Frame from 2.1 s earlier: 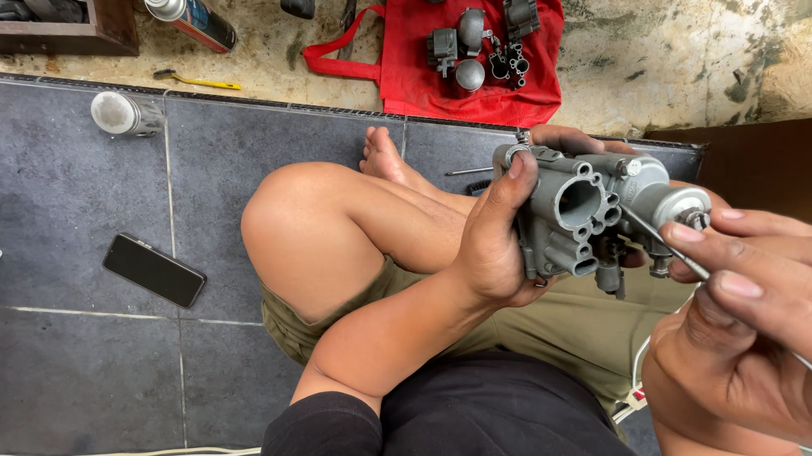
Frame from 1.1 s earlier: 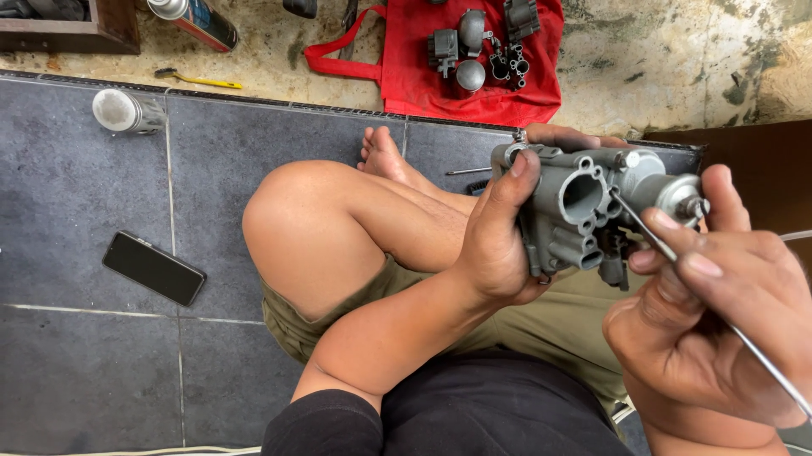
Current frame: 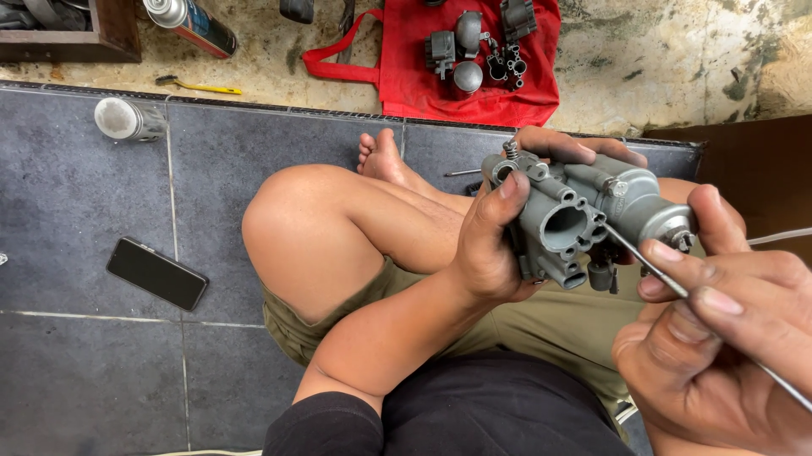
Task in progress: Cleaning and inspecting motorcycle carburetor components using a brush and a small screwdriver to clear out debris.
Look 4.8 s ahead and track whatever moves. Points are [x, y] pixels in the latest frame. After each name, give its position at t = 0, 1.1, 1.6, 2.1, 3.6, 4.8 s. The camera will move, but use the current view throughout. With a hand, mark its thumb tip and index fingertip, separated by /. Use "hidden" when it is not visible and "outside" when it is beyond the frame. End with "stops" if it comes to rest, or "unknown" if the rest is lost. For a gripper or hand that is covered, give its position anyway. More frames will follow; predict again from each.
grey metal carburetor: [586, 209] [587, 215] [567, 195] [552, 189] [545, 193] [545, 189]
thin metal pick tool: [708, 314] [663, 348] [700, 314] [692, 288] [650, 258] [671, 231]
left hand: [522, 179]/[581, 156] [524, 197]/[582, 165] [510, 182]/[562, 146] [502, 214]/[549, 147] [524, 248]/[559, 167] [527, 236]/[560, 152]
right hand: [703, 286]/[734, 292] [658, 291]/[650, 295] [706, 305]/[736, 304] [671, 274]/[708, 269] [611, 246]/[623, 228] [685, 234]/[677, 225]

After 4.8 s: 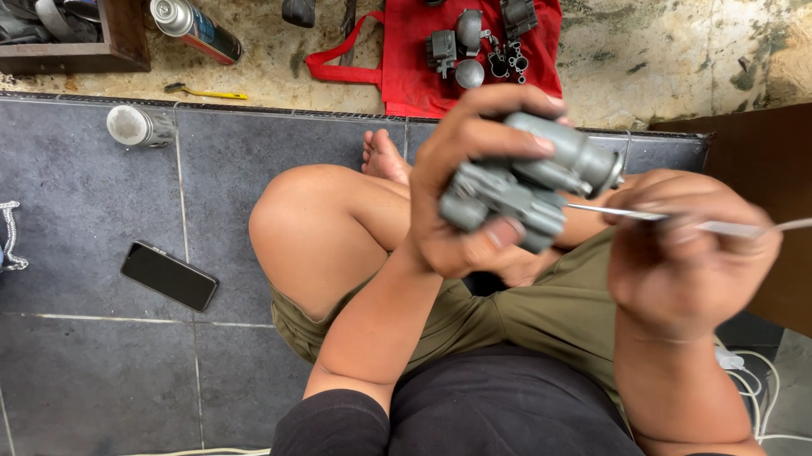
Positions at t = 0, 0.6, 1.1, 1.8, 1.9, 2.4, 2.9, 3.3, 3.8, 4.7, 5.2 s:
grey metal carburetor: [530, 180] [524, 156] [523, 162] [526, 161] [528, 164] [537, 173] [530, 172] [531, 180] [542, 163] [508, 144] [435, 104]
thin metal pick tool: [666, 219] [661, 237] [686, 227] [613, 236] [611, 231] [608, 235] [646, 261] [619, 230] [601, 201] [567, 166] [656, 175]
left hand: [514, 227]/[544, 142] [500, 195]/[534, 122] [479, 158]/[537, 118] [495, 174]/[539, 115] [499, 182]/[542, 119] [523, 201]/[557, 134] [504, 191]/[549, 132] [537, 237]/[559, 151] [540, 212]/[560, 135] [492, 169]/[510, 107] [400, 107]/[419, 58]
right hand: [679, 222]/[672, 213] [650, 228]/[658, 220] [702, 229]/[686, 222] [612, 255]/[616, 223] [616, 251]/[617, 222] [617, 248]/[617, 222] [618, 250]/[641, 243] [618, 243]/[605, 219] [622, 204]/[615, 202] [601, 160]/[611, 183] [668, 179]/[693, 189]

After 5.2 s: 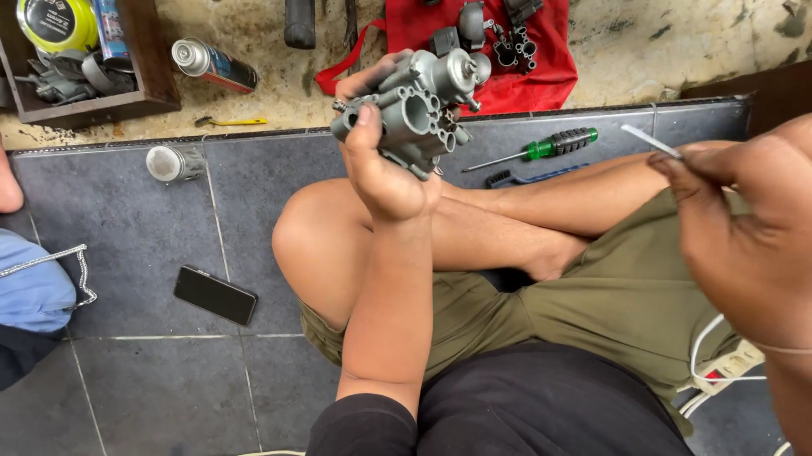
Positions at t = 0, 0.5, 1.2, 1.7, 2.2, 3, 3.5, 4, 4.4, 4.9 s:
grey metal carburetor: [414, 108] [484, 139] [514, 257] [528, 292] [500, 227] [545, 193] [543, 193] [551, 200] [537, 184] [532, 205]
thin metal pick tool: [660, 147] [649, 177] [646, 365] [659, 265] [655, 242] [639, 200] [639, 203] [657, 212] [658, 215] [661, 225]
left hand: [381, 115]/[392, 67] [444, 161]/[491, 101] [482, 291]/[571, 235] [501, 335]/[608, 258] [480, 272]/[552, 179] [575, 190]/[582, 142] [553, 172]/[553, 157] [593, 198]/[594, 159] [556, 170]/[551, 151] [575, 197]/[570, 174]
right hand: [674, 149]/[702, 158] [653, 179]/[692, 187] [664, 329]/[696, 332] [644, 249]/[681, 266] [636, 228]/[673, 254] [634, 189]/[659, 204] [652, 190]/[671, 207] [641, 202]/[671, 215] [645, 224]/[673, 222] [634, 230]/[664, 226]

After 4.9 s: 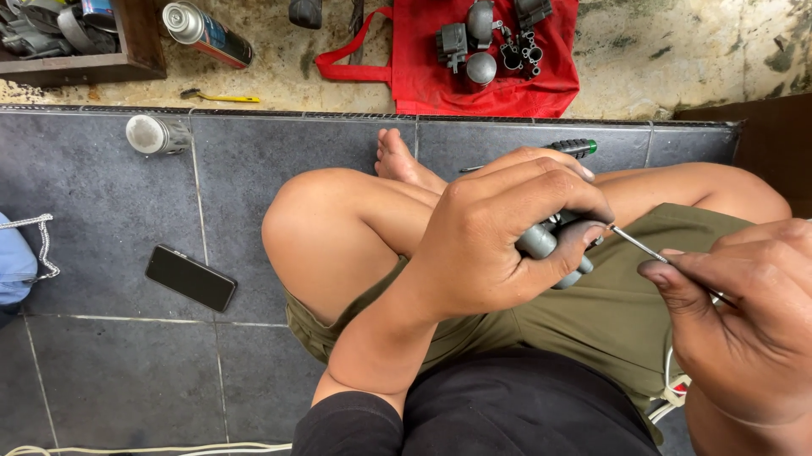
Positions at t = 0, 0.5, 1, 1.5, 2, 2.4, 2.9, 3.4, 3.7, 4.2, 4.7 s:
grey metal carburetor: [553, 241] [542, 238] [548, 252] [564, 235] [570, 214] [561, 218] [573, 224] [572, 225] [570, 236] [583, 257] [577, 254]
thin metal pick tool: [667, 262] [667, 267] [649, 256] [640, 237] [647, 218] [648, 231] [697, 240] [668, 256] [717, 261] [709, 262] [692, 273]
left hand: [598, 237]/[599, 216] [590, 233]/[578, 221] [589, 237]/[603, 212] [596, 199]/[600, 185] [601, 201]/[599, 176] [588, 213]/[589, 192] [590, 211]/[600, 190] [589, 220]/[596, 205] [580, 220]/[593, 212] [608, 251]/[616, 234] [599, 262]/[608, 245]
right hand: [639, 264]/[671, 264] [642, 266]/[667, 266] [639, 262]/[667, 262] [637, 225]/[654, 243] [637, 213]/[670, 229] [640, 238]/[675, 237] [729, 264]/[727, 245] [731, 284]/[725, 282] [803, 284]/[787, 264] [775, 267]/[761, 265] [755, 293]/[748, 290]

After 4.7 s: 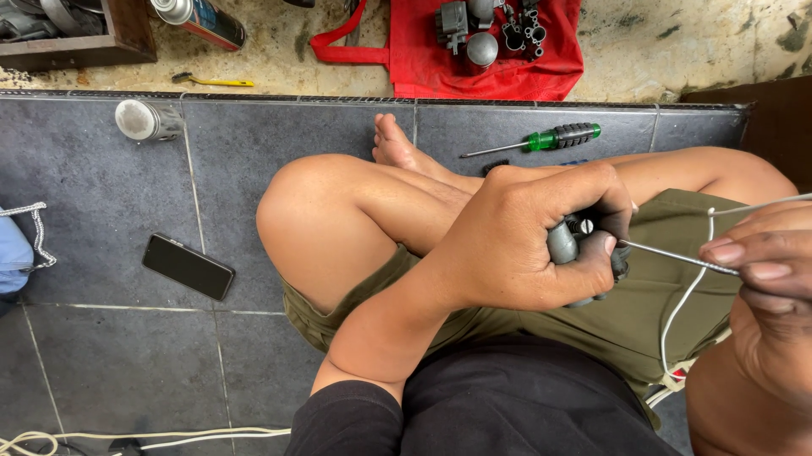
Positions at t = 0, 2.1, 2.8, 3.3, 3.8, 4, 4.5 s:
grey metal carburetor: [581, 243] [534, 162] [536, 188] [535, 192] [533, 184] [507, 166] [491, 155]
thin metal pick tool: [698, 262] [731, 295] [626, 266] [605, 233] [586, 216] [616, 208] [645, 214]
left hand: [604, 251]/[615, 233] [457, 120]/[496, 70] [488, 187]/[494, 120] [504, 205]/[507, 143] [499, 197]/[509, 139] [465, 167]/[469, 109] [433, 151]/[441, 87]
right hand: [763, 283]/[756, 280] [769, 342]/[736, 291] [577, 238]/[615, 232] [608, 227]/[619, 238] [603, 226]/[590, 219] [653, 218]/[638, 212] [693, 227]/[679, 223]

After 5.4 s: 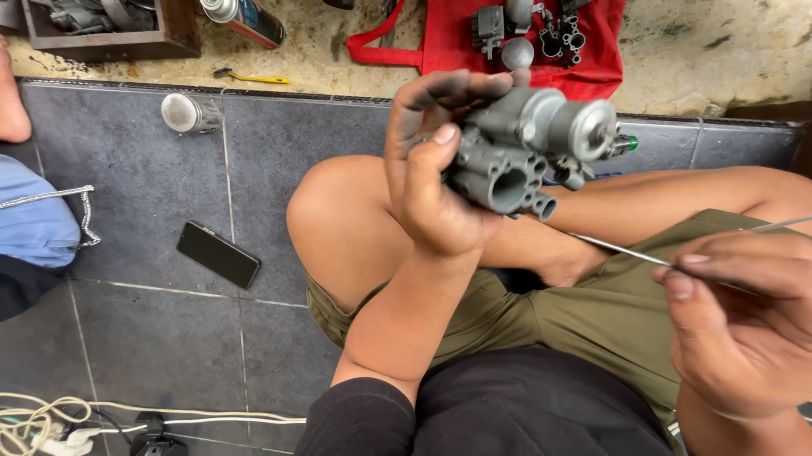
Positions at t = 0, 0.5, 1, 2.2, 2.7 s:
grey metal carburetor: [527, 149] [484, 150] [524, 151] [543, 179] [546, 171]
thin metal pick tool: [653, 260] [546, 262] [652, 290] [679, 238] [773, 241]
left hand: [447, 140]/[459, 77] [412, 152]/[407, 87] [454, 146]/[465, 86] [518, 147]/[539, 102] [515, 132]/[530, 87]
right hand: [675, 273]/[709, 268] [551, 279]/[604, 253] [620, 293]/[651, 272] [616, 213]/[626, 207] outside/[810, 255]

